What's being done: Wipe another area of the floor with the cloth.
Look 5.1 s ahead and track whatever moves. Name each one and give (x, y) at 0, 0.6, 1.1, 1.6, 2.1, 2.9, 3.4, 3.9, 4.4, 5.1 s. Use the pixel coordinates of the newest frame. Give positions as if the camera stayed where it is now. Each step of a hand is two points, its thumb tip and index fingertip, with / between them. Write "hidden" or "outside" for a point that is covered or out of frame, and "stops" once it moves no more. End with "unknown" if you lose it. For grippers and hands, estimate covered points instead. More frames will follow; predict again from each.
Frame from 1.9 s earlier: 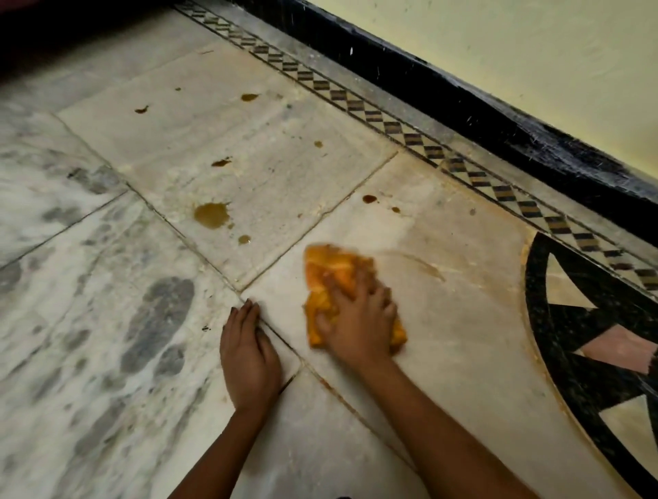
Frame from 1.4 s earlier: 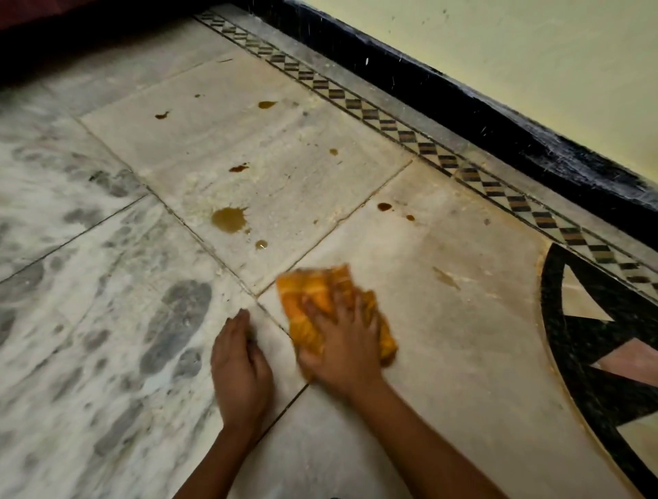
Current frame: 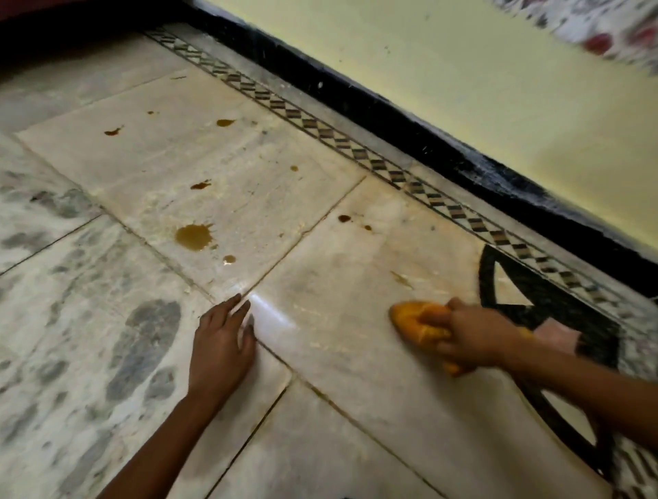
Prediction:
orange patterned cloth: (432, 329) (424, 329) (384, 286) (366, 260) (356, 206) (400, 267) (346, 242) (375, 222) (406, 218) (276, 196)
left hand: (248, 327)/(247, 308) (365, 257)/(366, 236) (332, 318)/(318, 284) (330, 290)/(310, 278) (325, 274)/(306, 268) (313, 269)/(299, 265) (319, 275)/(304, 273) (342, 297)/(324, 293) (341, 320)/(328, 292) (173, 202)/(193, 194)
right hand: (425, 336)/(410, 301) (406, 357)/(421, 299) (388, 314)/(384, 276) (366, 281)/(366, 245) (351, 223)/(357, 198) (412, 291)/(400, 260) (356, 263)/(344, 233) (376, 238)/(377, 213) (397, 234)/(404, 210) (279, 200)/(266, 167)

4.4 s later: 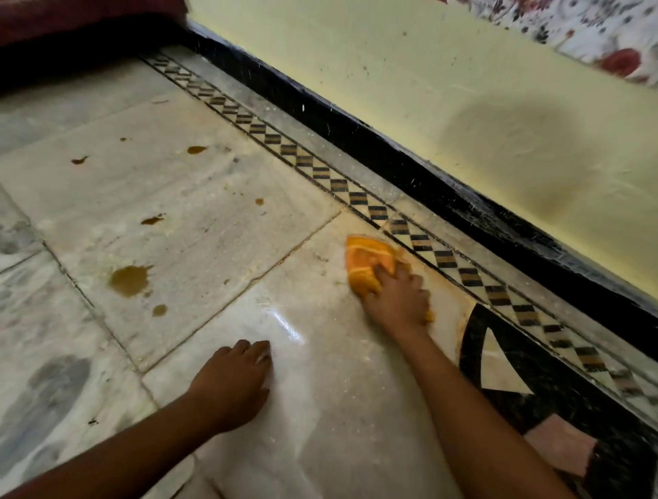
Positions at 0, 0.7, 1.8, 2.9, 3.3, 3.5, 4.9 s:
orange patterned cloth: (375, 269) (161, 263) (145, 328) (176, 300) (98, 307) (196, 295) (83, 228)
left hand: (266, 400)/(263, 359) outside/(53, 261) (50, 267)/(64, 262) (46, 276)/(62, 266) (38, 283)/(56, 268) (42, 288)/(59, 271) (3, 296)/(25, 285)
right hand: (362, 287)/(376, 257) (151, 273)/(164, 222) (136, 372)/(127, 321) (167, 331)/(168, 294) (78, 345)/(80, 313) (187, 314)/(193, 285) (73, 244)/(76, 214)

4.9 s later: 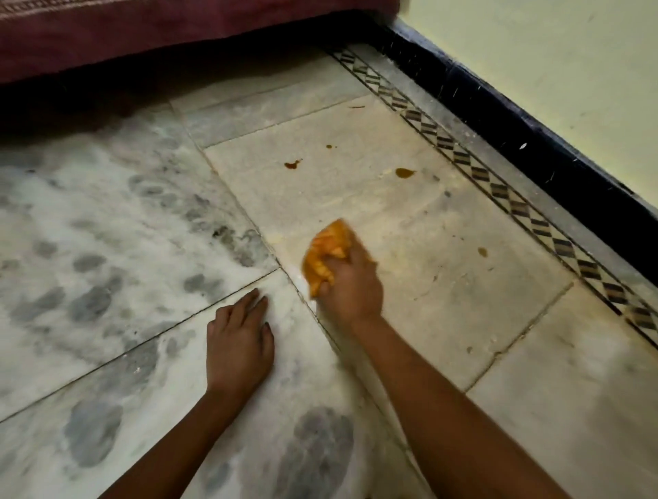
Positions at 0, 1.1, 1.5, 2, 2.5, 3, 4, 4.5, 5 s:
orange patterned cloth: (331, 257) (436, 285) (494, 349) (505, 346) (446, 291) (421, 228) (534, 279) (428, 300) (365, 221)
left hand: (265, 324)/(263, 306) (328, 349)/(332, 328) (366, 329)/(363, 312) (385, 291)/(378, 279) (375, 271)/(368, 260) (372, 274)/(365, 262) (374, 287)/(352, 277) (347, 276)/(322, 259) (322, 275)/(312, 259)
right hand: (321, 273)/(324, 240) (421, 299)/(433, 270) (485, 375)/(487, 339) (497, 375)/(495, 334) (452, 323)/(440, 285) (412, 248)/(414, 218) (528, 300)/(529, 269) (440, 327)/(422, 294) (364, 245)/(358, 217)

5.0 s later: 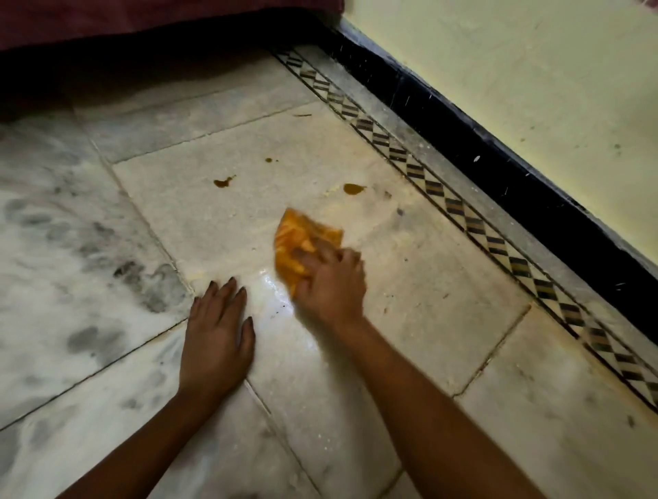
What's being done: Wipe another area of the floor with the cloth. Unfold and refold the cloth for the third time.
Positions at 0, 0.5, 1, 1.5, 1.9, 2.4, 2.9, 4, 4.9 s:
orange patterned cloth: (303, 249) (351, 244) (198, 439) (199, 451) (125, 414) (138, 400) (244, 377) (157, 475) (215, 280)
left hand: (249, 318)/(242, 296) (191, 357)/(185, 331) (165, 370)/(153, 341) (211, 394)/(212, 341) (164, 317)/(170, 246) (67, 345)/(95, 215) (39, 384)/(170, 395) outside/(130, 304) (173, 226)/(200, 126)
right hand: (301, 278)/(295, 244) (335, 262)/(340, 238) (227, 481)/(190, 449) (209, 355)/(194, 361) (162, 259)/(134, 247) unknown

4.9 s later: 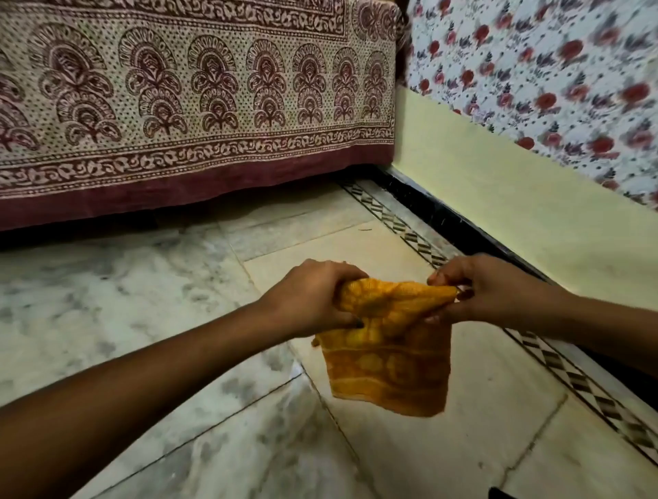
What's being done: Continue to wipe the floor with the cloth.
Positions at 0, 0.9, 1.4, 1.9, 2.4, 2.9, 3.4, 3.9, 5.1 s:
orange patterned cloth: (388, 342) (388, 282) (362, 340) (420, 335) (422, 311) (455, 313) (397, 311) (336, 292) (311, 326)
left hand: (369, 315)/(375, 270) (315, 276)/(314, 270) (322, 296)/(315, 299) (337, 307)/(333, 309) (348, 308)/(342, 307) (345, 309)/(338, 307) (305, 297)/(294, 292) (283, 282)/(269, 281) (252, 284)/(248, 278)
right hand: (420, 318)/(427, 311) (381, 298)/(375, 284) (353, 365)/(354, 336) (410, 348)/(422, 324) (415, 316)/(425, 300) (450, 324)/(457, 308) (398, 332)/(394, 308) (341, 311)/(331, 291) (313, 347)/(305, 321)

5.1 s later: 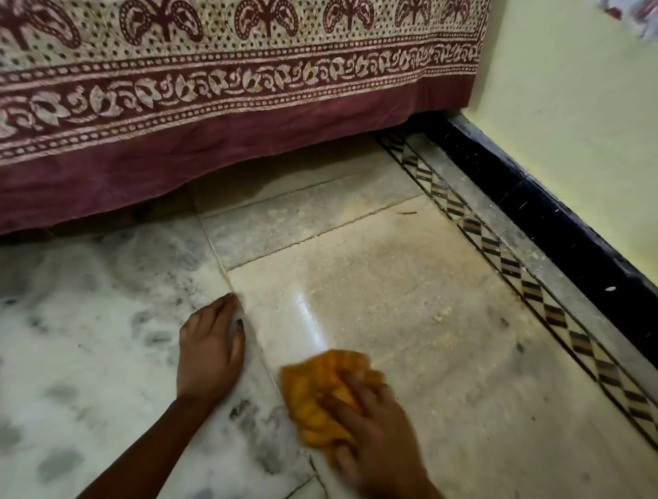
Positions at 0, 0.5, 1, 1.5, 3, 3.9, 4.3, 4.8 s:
orange patterned cloth: (327, 399) (280, 356) (292, 263) (344, 243) (425, 260) (400, 236) (498, 285) (363, 321)
left hand: (237, 321)/(233, 301) (220, 320)/(222, 304) (239, 300)/(234, 285) (261, 297)/(253, 284) (319, 271)/(316, 257) (319, 274)/(317, 261) (314, 282)/(313, 267) (242, 298)/(229, 275)
right hand: (330, 441)/(317, 388) (276, 396)/(264, 342) (283, 282)/(285, 253) (333, 253)/(338, 232) (424, 274)/(424, 249) (391, 250)/(395, 227) (485, 298)/(494, 278) (368, 354)/(351, 321)

